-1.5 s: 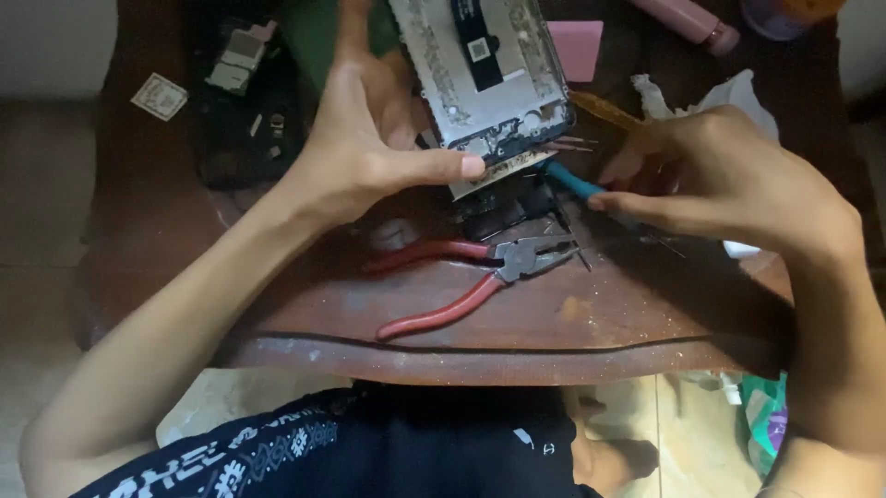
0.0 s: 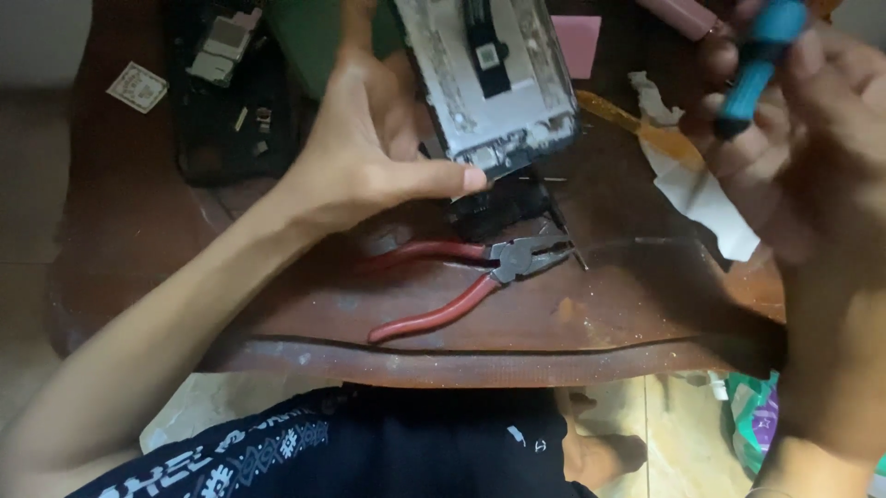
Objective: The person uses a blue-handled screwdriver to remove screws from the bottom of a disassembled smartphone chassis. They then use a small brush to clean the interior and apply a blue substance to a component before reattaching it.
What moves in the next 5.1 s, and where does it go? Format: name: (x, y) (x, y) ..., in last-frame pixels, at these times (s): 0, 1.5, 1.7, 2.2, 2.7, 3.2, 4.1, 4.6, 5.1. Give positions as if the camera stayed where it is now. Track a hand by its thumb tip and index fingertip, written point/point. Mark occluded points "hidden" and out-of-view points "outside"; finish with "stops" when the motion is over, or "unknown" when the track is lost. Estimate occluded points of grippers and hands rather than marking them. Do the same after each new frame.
disassembled smartphone chassis: (487, 53) (508, 73) (520, 92) (528, 106) (523, 99) (521, 93) (522, 100) (518, 100) (502, 86)
blue-handled screwdriver: (743, 94) hidden (686, 215) (629, 210) (653, 237) (591, 319) (570, 312) (594, 310) (700, 237)
left hand: (476, 179)/outside (492, 194)/outside (495, 209)/(437, 4) (505, 221)/(449, 19) (501, 215)/(444, 15) (500, 216)/(439, 13) (502, 215)/(443, 16) (504, 212)/(442, 24) (498, 203)/(430, 17)
right hand: (786, 60)/(743, 38) (722, 214)/(726, 179) (580, 220)/(611, 166) (546, 226)/(567, 179) (573, 242)/(594, 202) (589, 273)/(552, 244) (570, 269)/(534, 249) (584, 276)/(552, 251) (695, 245)/(652, 211)

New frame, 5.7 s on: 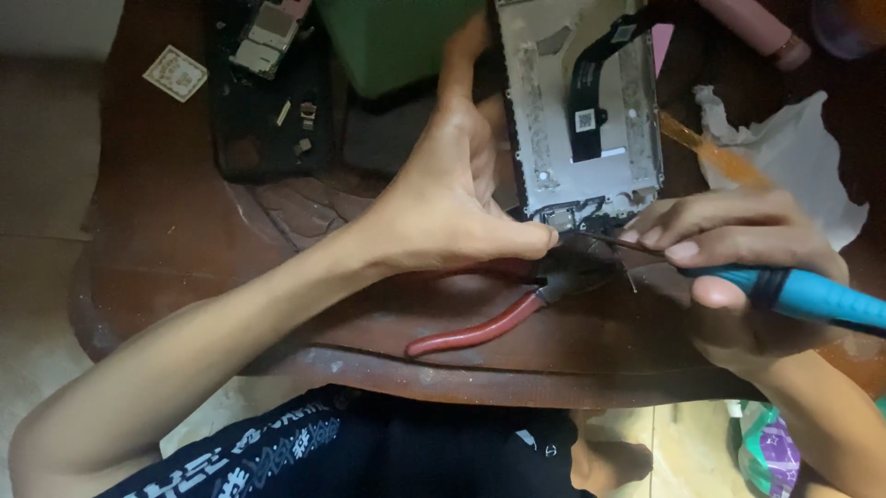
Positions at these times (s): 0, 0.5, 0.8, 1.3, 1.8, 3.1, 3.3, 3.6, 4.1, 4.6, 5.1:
blue-handled screwdriver: (768, 288) (766, 291) (774, 292) (779, 305) (767, 313) (734, 324) (722, 332) (741, 337) (723, 337) (725, 337) (714, 330)
left hand: (561, 223)/(507, 13) (560, 225)/(504, 12) (559, 230)/(506, 14) (556, 222)/(510, 13) (551, 222)/(512, 12) (537, 213)/(510, 22) (543, 220)/(507, 19) (549, 220)/(512, 19) (553, 224)/(514, 16) (553, 229)/(513, 19) (558, 233)/(514, 21)
right hand: (700, 286)/(668, 261) (699, 292)/(670, 260) (716, 292)/(678, 263) (717, 303)/(680, 267) (691, 312)/(668, 280) (669, 316)/(652, 282) (655, 322)/(648, 286) (674, 331)/(662, 288) (659, 333)/(647, 289) (663, 332)/(650, 287) (654, 330)/(640, 285)

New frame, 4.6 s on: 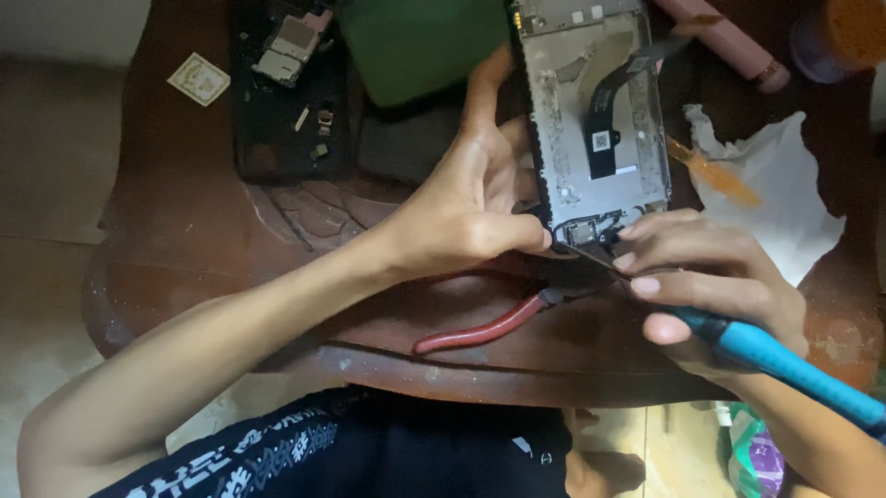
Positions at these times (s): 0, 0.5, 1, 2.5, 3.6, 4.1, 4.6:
disassembled smartphone chassis: (590, 112) (590, 113) (590, 115) (596, 120) (604, 127) stops
blue-handled screwdriver: (714, 329) (705, 323) (704, 320) (715, 315) (657, 297) (668, 295) (647, 295)
left hand: (556, 232)/(521, 40) (561, 235)/(522, 42) (560, 239)/(522, 43) (567, 240)/(531, 49) (567, 232)/(536, 51) (569, 236)/(546, 54) (569, 238)/(549, 61)
right hand: (658, 326)/(646, 286) (650, 323)/(637, 283) (645, 317)/(634, 278) (661, 308)/(653, 273) (622, 239)/(600, 221) (633, 245)/(603, 234) (614, 265)/(595, 240)

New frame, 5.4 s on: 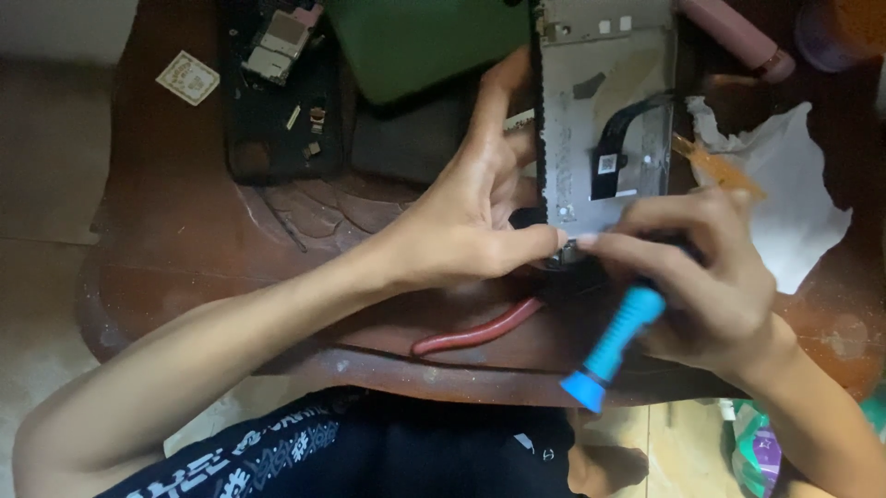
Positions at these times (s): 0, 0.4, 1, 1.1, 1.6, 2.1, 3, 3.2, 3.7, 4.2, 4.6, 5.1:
blue-handled screwdriver: (647, 299) (868, 281) (739, 308) (744, 312) (733, 307) (732, 313) (726, 312) (731, 316) (753, 317) (722, 340) (721, 336) (749, 344)
right hand: (615, 253)/(597, 234) (878, 326)/(813, 245) (673, 295)/(670, 276) (683, 295)/(674, 277) (679, 291)/(666, 275) (678, 298)/(667, 277) (675, 299)/(668, 275) (677, 305)/(671, 280) (697, 305)/(678, 282) (667, 328)/(666, 298) (668, 324)/(666, 295) (705, 329)/(691, 310)

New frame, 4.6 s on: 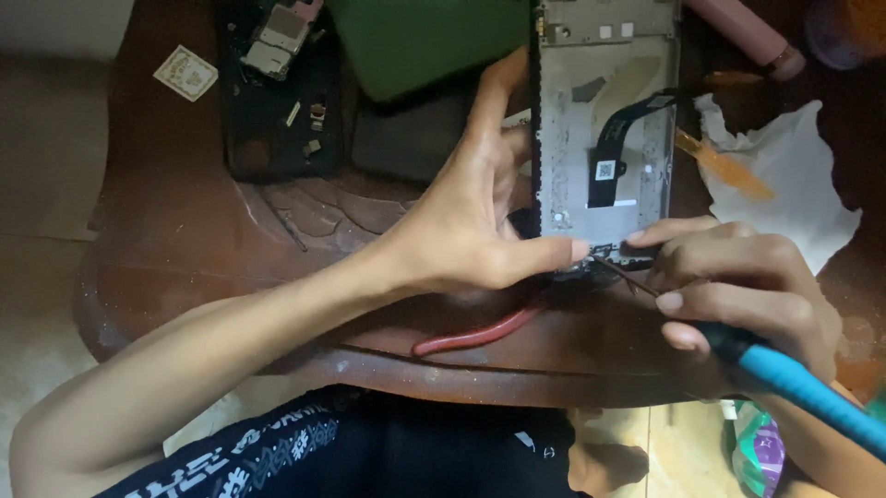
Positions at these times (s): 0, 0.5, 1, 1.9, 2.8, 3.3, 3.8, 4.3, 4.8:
disassembled smartphone chassis: (606, 131) (603, 139) (608, 139) (615, 141) (614, 145) (617, 146) (610, 146) stops
blue-handled screwdriver: (730, 344) (758, 353) (678, 370) (653, 336) (657, 339) (661, 343) (643, 357) (646, 329) (657, 358)
left hand: (588, 243)/(544, 49) (575, 238)/(541, 60) (580, 237)/(545, 59) (587, 242)/(548, 57) (580, 251)/(550, 62) (586, 260)/(553, 67) (580, 254)/(545, 66) (584, 251)/(545, 56) (582, 249)/(544, 57)
right hand: (675, 331)/(673, 301) (713, 337)/(698, 316) (623, 308)/(634, 272) (602, 279)/(591, 258) (597, 288)/(578, 263) (607, 291)/(581, 259) (607, 292)/(573, 286) (583, 279)/(579, 253) (594, 297)/(583, 263)

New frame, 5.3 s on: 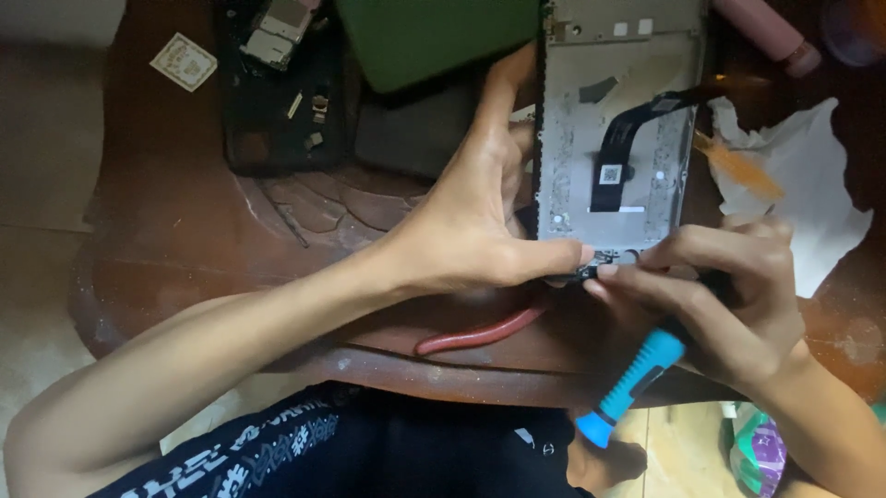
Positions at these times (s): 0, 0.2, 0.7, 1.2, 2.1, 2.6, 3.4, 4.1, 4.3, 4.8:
disassembled smartphone chassis: (620, 134) (619, 134) (617, 133) (619, 133) (619, 135) (623, 140) (626, 140) (637, 145) stops
left hand: (592, 248)/(559, 46) (592, 248)/(559, 49) (591, 248)/(557, 55) (594, 265)/(557, 51) (583, 256)/(561, 55) (596, 260)/(565, 54) (584, 259)/(578, 80) (591, 263)/(586, 77) (589, 264)/(587, 78) (597, 269)/(591, 88)
right hand: (592, 286)/(600, 263) (594, 282)/(601, 261) (598, 279)/(608, 249) (595, 282)/(605, 247) (590, 274)/(604, 249) (592, 282)/(604, 252) (587, 275)/(612, 243) (584, 286)/(629, 246) (585, 284)/(621, 249) (588, 288)/(597, 249)

